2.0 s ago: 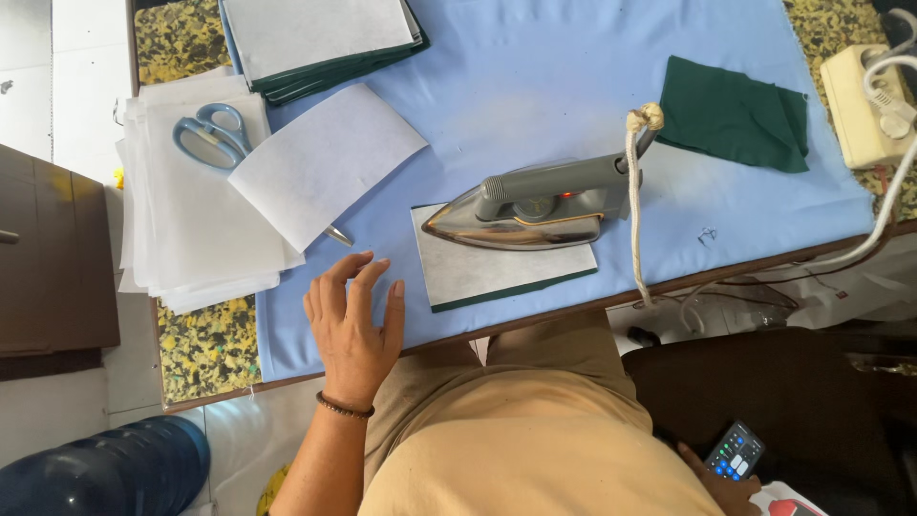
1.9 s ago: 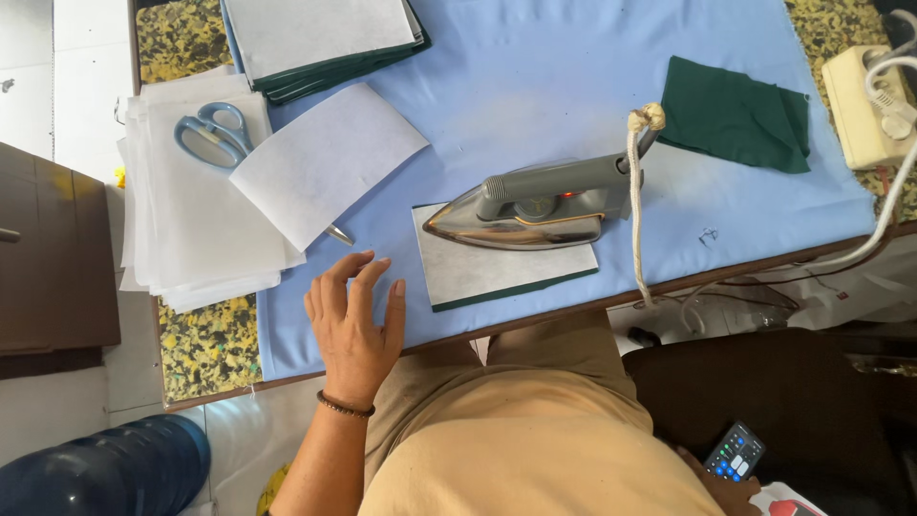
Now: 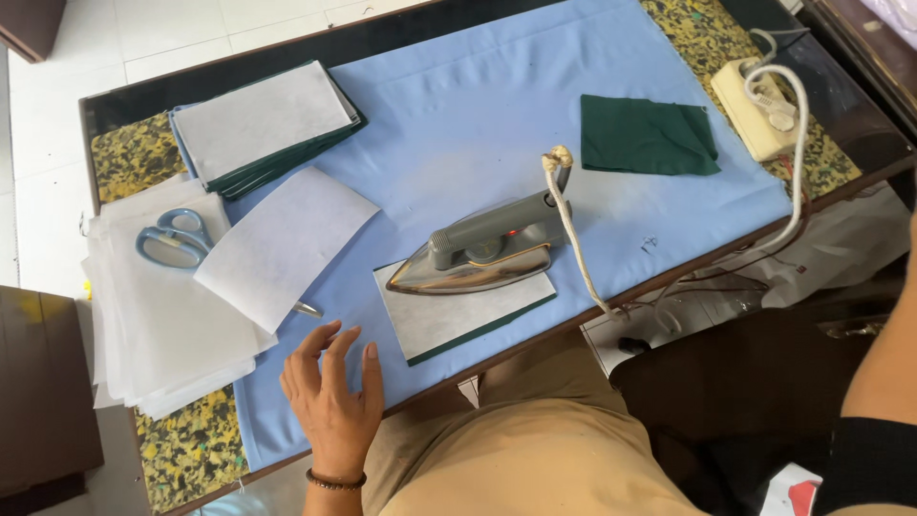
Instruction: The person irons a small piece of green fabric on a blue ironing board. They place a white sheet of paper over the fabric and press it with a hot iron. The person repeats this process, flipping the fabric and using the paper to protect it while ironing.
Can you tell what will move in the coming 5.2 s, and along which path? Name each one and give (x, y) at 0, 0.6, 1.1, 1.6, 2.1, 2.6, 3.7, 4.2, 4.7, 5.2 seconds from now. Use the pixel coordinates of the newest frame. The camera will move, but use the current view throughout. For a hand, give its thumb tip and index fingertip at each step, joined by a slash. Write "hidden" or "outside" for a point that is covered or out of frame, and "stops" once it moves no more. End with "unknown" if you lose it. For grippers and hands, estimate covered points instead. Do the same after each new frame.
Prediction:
black smartphone: hidden (873, 163) (837, 183) (833, 182) (832, 182) (833, 181) (831, 185) stops

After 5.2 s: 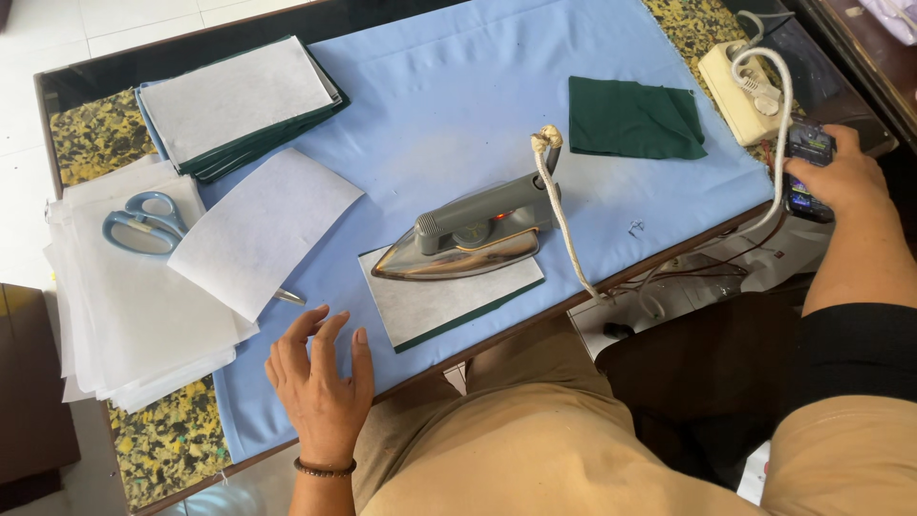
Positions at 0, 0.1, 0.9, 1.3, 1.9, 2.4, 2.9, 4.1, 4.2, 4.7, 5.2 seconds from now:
gray electric iron: (467, 234) (467, 234) (467, 234) (467, 234) (467, 234) (467, 234) (467, 234) (461, 234) (460, 232) (525, 194) (433, 253)
black smartphone: (810, 169) (809, 169) (806, 168) (808, 166) (808, 168) (805, 173) (764, 379) (699, 425) stops
left hand: (356, 331)/(345, 318) (356, 331)/(344, 318) (351, 333)/(342, 320) (352, 331)/(342, 319) (353, 332)/(342, 320) (350, 334)/(341, 320) (357, 331)/(349, 317) (392, 334)/(386, 321) (392, 333)/(387, 319) (387, 331)/(384, 319) (330, 356)/(296, 346)
right hand: (784, 161)/(826, 132) (784, 161)/(823, 134) (778, 161)/(849, 132) (777, 162)/(835, 142) (778, 164)/(843, 139) (783, 165)/(857, 138) (746, 373)/(817, 385) (422, 242)/(470, 214) (419, 242)/(473, 218) (481, 180)/(536, 167) (386, 263)/(436, 236)

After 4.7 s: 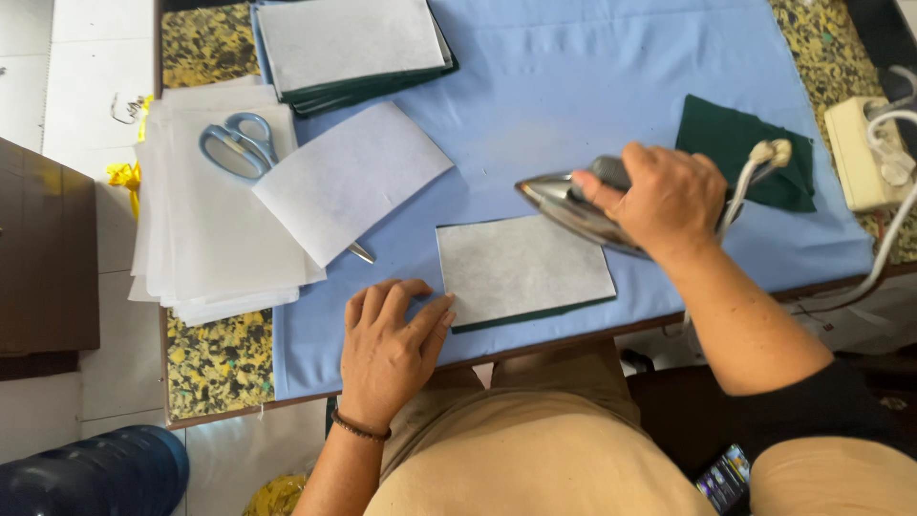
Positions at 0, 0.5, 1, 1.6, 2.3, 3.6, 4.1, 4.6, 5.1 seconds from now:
gray electric iron: (619, 208) (519, 246) (517, 284) (565, 287) (514, 245) (616, 97) stops
dark green fabric piece: (742, 149) (742, 149) (742, 149) (742, 149) (742, 149) (742, 149) (749, 152) outside (549, 288)
left hand: (449, 312)/(448, 300) (392, 324)/(365, 306) (383, 327)/(362, 310) (421, 318)/(420, 301) (453, 325)/(453, 310) (462, 318)/(465, 306) (465, 318)/(466, 306) (476, 310)/(490, 295) (469, 288)/(447, 257)
right hand: (576, 182)/(637, 182) (465, 244)/(523, 230) (458, 307)/(516, 287) (511, 314)/(572, 292) (454, 248)/(518, 234) unknown

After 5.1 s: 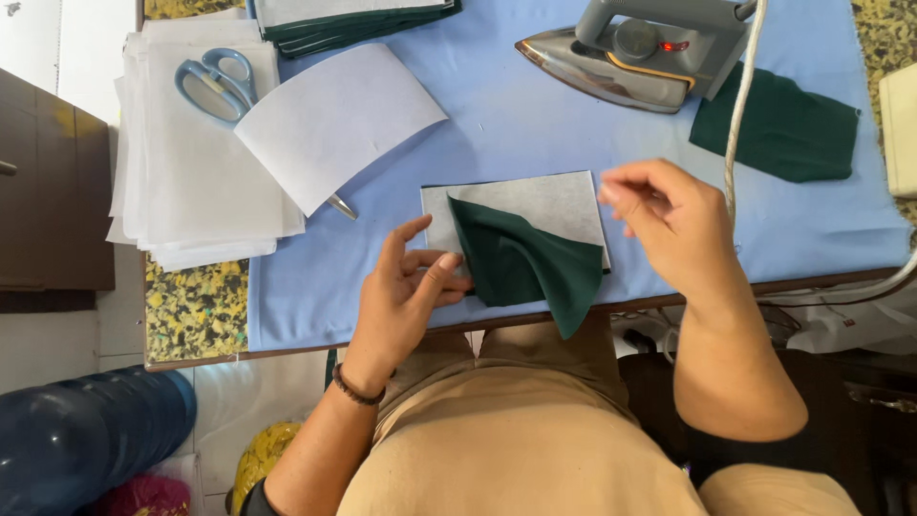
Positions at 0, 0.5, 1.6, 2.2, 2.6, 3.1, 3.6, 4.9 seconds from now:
white paper sheet: (340, 126) (340, 126) (340, 126) (499, 187) (520, 222) (519, 229) (515, 231) (510, 245)
left hand: (448, 255)/(431, 222) (434, 229)/(425, 226) (403, 224)/(402, 210) (487, 249)/(504, 216) (459, 282)/(472, 266) (453, 290)/(462, 280) (460, 295)/(463, 285) (464, 294)/(465, 287)
right hand: (605, 192)/(601, 180) (592, 238)/(596, 240) (608, 220)/(612, 220) (596, 179)/(599, 135) (592, 229)/(598, 210) (587, 234)/(587, 212) (553, 253)/(549, 249) (575, 24)/(633, 14)

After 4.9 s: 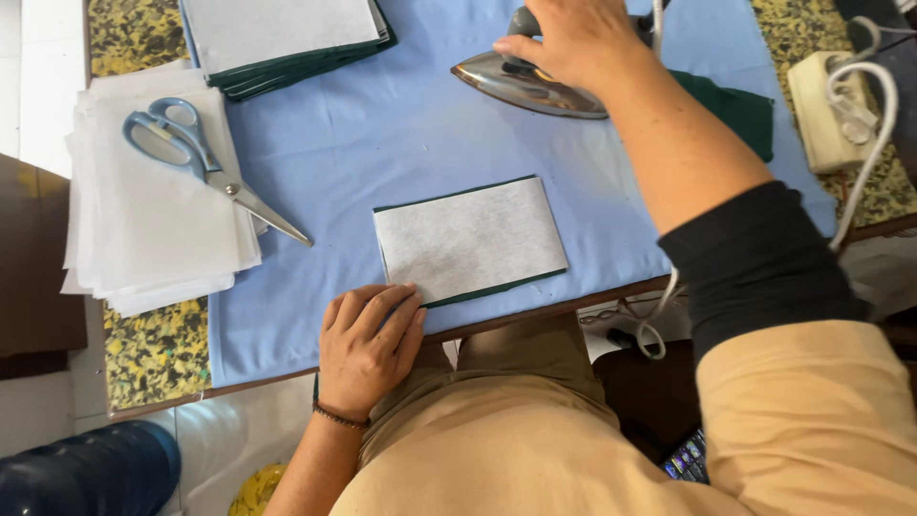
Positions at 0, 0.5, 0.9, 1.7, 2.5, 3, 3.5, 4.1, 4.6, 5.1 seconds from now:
gray electric iron: (556, 69) (508, 220) (511, 211) (451, 259) (468, 264) (515, 235) (503, 203) (524, 208) (541, 204) (582, 189)
left hand: (418, 306)/(419, 300) (419, 311)/(422, 303) (413, 312)/(416, 304) (266, 304)/(247, 288) (289, 288)/(294, 286) (373, 304)/(368, 280) (422, 274)/(397, 219) (420, 280)/(388, 220) (413, 285)/(380, 223) (409, 282)/(379, 224)
right hand: (499, 46)/(550, 33) (448, 224)/(492, 206) (451, 208)/(498, 187) (385, 287)/(428, 263) (406, 295)/(442, 269) (445, 236)/(502, 221) (444, 185)/(499, 178) (475, 177)/(524, 173) (492, 176)/(543, 169) (531, 155)/(597, 149)

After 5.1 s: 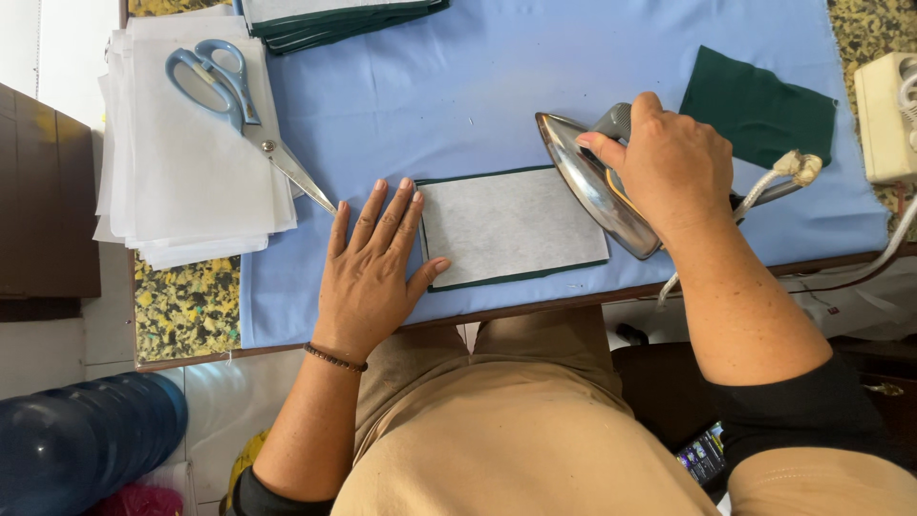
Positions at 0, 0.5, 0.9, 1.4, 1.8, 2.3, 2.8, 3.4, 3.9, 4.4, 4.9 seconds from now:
gray electric iron: (628, 179) (657, 198) (599, 232) (512, 242) (477, 241) (444, 210) (432, 186) (445, 135) (478, 177) (476, 211) (489, 245)
left hand: (446, 259)/(421, 196) (444, 259)/(420, 196) (439, 256)/(430, 206) (322, 253)/(303, 220) (314, 260)/(276, 241) (319, 256)/(301, 244) (228, 266)/(195, 253) (223, 267)/(193, 246) (220, 264)/(212, 251) (223, 261)/(221, 253) (224, 259)/(227, 254)
right hand: (581, 138)/(652, 138) (600, 199)/(661, 186) (549, 243)/(614, 233) (458, 280)/(496, 252) (423, 271)/(460, 236) (387, 241)/(425, 201) (381, 217)/(411, 187) (379, 155)/(425, 120) (432, 223)/(484, 203) (425, 258)/(459, 232) (428, 259)/(474, 253)

